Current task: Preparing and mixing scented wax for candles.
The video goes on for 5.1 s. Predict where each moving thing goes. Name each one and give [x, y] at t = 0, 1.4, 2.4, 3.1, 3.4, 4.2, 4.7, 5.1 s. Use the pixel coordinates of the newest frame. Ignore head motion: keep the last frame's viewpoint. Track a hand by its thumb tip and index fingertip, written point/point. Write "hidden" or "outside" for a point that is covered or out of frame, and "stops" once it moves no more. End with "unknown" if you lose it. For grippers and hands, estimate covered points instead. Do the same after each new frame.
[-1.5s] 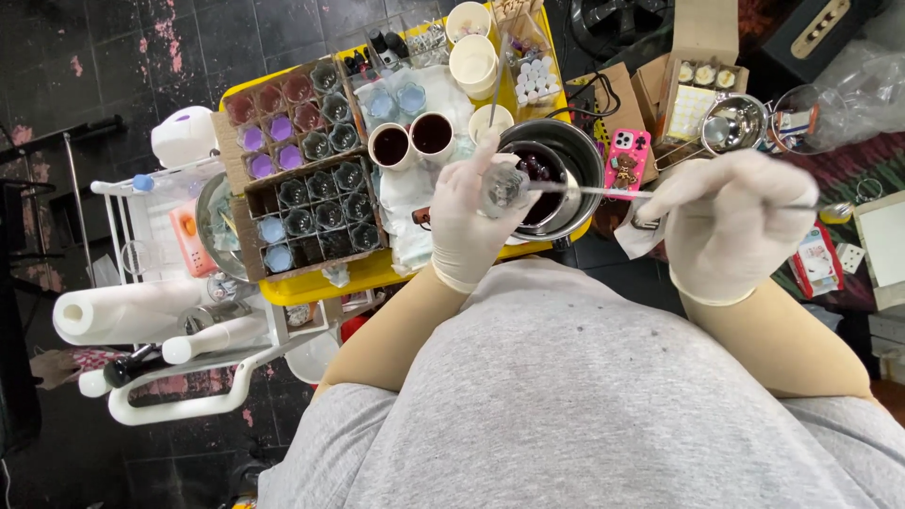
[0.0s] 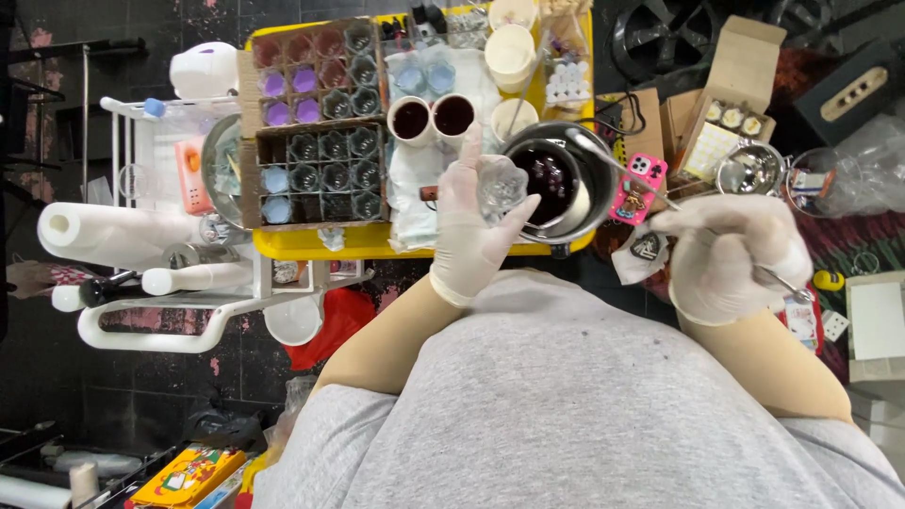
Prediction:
long metal stirring spoon: [693, 223] [710, 229] [673, 150] [680, 157] [638, 169] [671, 156] [696, 150] [692, 144]
empty clear scalloped glass: [499, 187] hidden [379, 161] stops
scalloped glass with blue wax: [440, 76] [440, 76] [440, 76] [440, 76] [440, 76] [440, 76] [440, 76] [460, 48]
left hand: [533, 204]/[473, 123] [383, 174]/[357, 137] [513, 185]/[518, 149] [513, 176]/[518, 147] [510, 175]/[518, 146] [481, 103]/[484, 83] [486, 58]/[468, 35] [491, 65]/[463, 36]
right hand: [726, 236]/[740, 200] [746, 253]/[771, 230] [670, 153]/[669, 132] [712, 147]/[703, 134] [652, 167]/[645, 151] [708, 151]/[713, 136] [745, 146]/[741, 138] [735, 137]/[733, 126]

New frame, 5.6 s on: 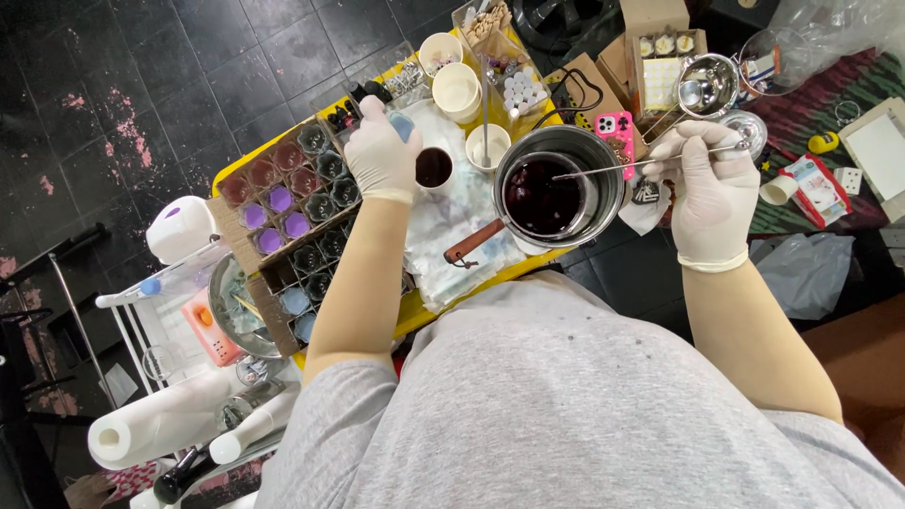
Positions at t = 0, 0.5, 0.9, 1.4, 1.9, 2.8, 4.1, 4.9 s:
long metal stirring spoon: [646, 161] [643, 165] [646, 166] [643, 167] [657, 161] [633, 166] [641, 166] [584, 180]
scalloped glass with blue wax: [400, 129] [431, 199] [452, 248] hidden hidden hidden hidden hidden
left hand: [417, 133]/[378, 108] [464, 257]/[453, 217] [436, 232]/[432, 200] [482, 258]/[481, 226] [477, 256]/[477, 230] [480, 257]/[481, 230] [493, 274]/[484, 250] [567, 220]/[556, 210]
right hand: [693, 139]/[683, 136] [697, 138]/[686, 130] [697, 134]/[688, 125] [677, 137]/[667, 133] [698, 123]/[687, 120] [685, 121]/[672, 120] [703, 105]/[669, 114] [588, 139]/[564, 150]

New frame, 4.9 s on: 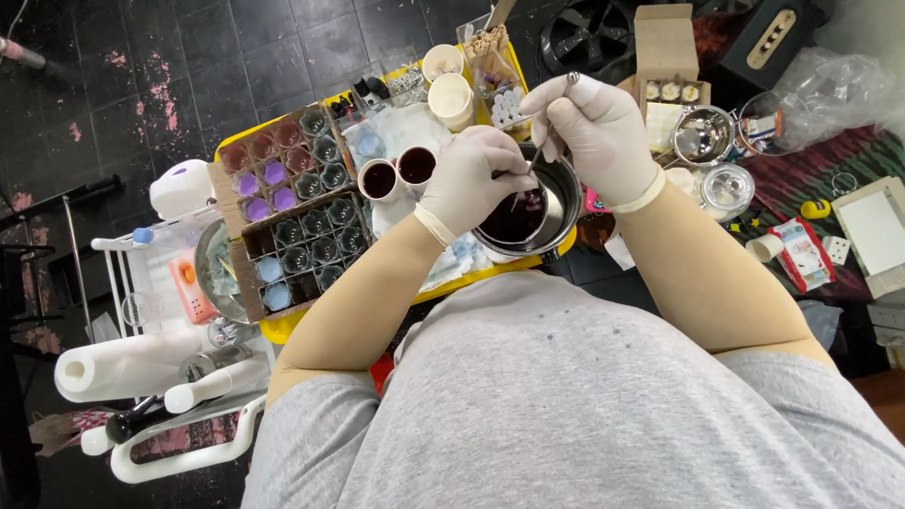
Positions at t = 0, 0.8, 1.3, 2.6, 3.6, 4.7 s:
long metal stirring spoon: [544, 141] [545, 138] [580, 145] [574, 201] [590, 153] [604, 170]
left hand: [529, 187]/[521, 177] [515, 214]/[508, 207] [507, 216]/[512, 209] [484, 204]/[523, 182] [522, 207]/[530, 112] [476, 155]/[496, 146]
right hand: [552, 101]/[530, 108] [563, 86]/[527, 78] [637, 93]/[605, 116] [587, 213]/[583, 208] [645, 100]/[613, 128] [659, 124]/[632, 132]

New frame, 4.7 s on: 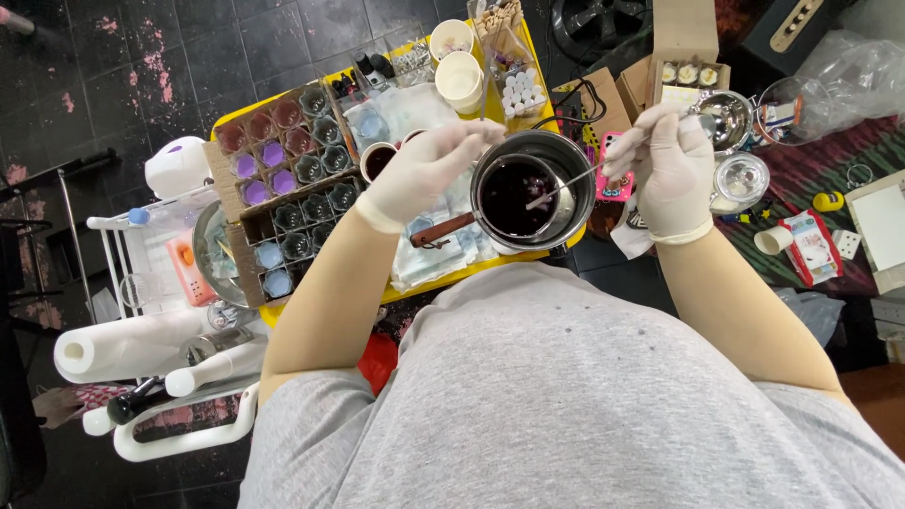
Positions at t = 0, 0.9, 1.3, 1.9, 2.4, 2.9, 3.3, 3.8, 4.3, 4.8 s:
long metal stirring spoon: [611, 161] [611, 168] [608, 170] [622, 166] [646, 146] [640, 153] [653, 155] [657, 159] [654, 168] [670, 191]
left hand: [480, 144]/[500, 135] [460, 236]/[445, 178] [469, 246]/[446, 181] [448, 240]/[450, 190] [451, 240]/[453, 190] [449, 240]/[453, 191] [461, 239]/[464, 197] [418, 229]/[399, 186] [443, 218]/[406, 170] [421, 237]/[404, 197]
right hand: [671, 113]/[642, 122] [681, 127]/[653, 144] [683, 127]/[651, 145] [689, 120]/[666, 138] [724, 99]/[690, 124] [699, 108]/[673, 126] [744, 110]/[703, 138] [752, 152]/[713, 165] [747, 186]/[702, 183] [750, 216]/[711, 208]

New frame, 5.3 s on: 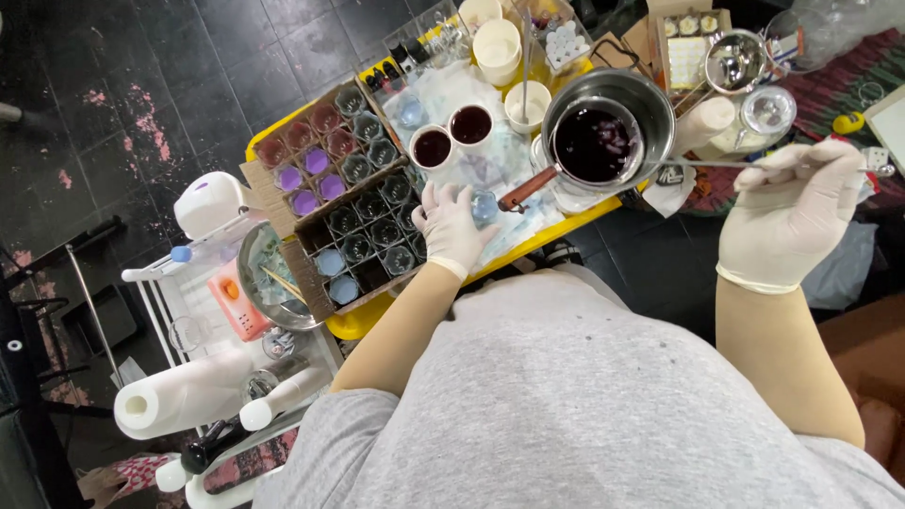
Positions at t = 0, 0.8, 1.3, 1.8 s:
long metal stirring spoon: [749, 165] [713, 177] [531, 194] [503, 214]
scalloped glass with blue wax: [482, 206] [443, 223] [428, 264] [425, 267]
left hand: [497, 230]/[471, 191] [473, 233]/[449, 194] [481, 269]/[456, 226] [478, 261]/[452, 229]
right hand: [851, 175]/[802, 176] [786, 171]/[740, 155] [561, 199]/[549, 173] [521, 231]/[514, 203]

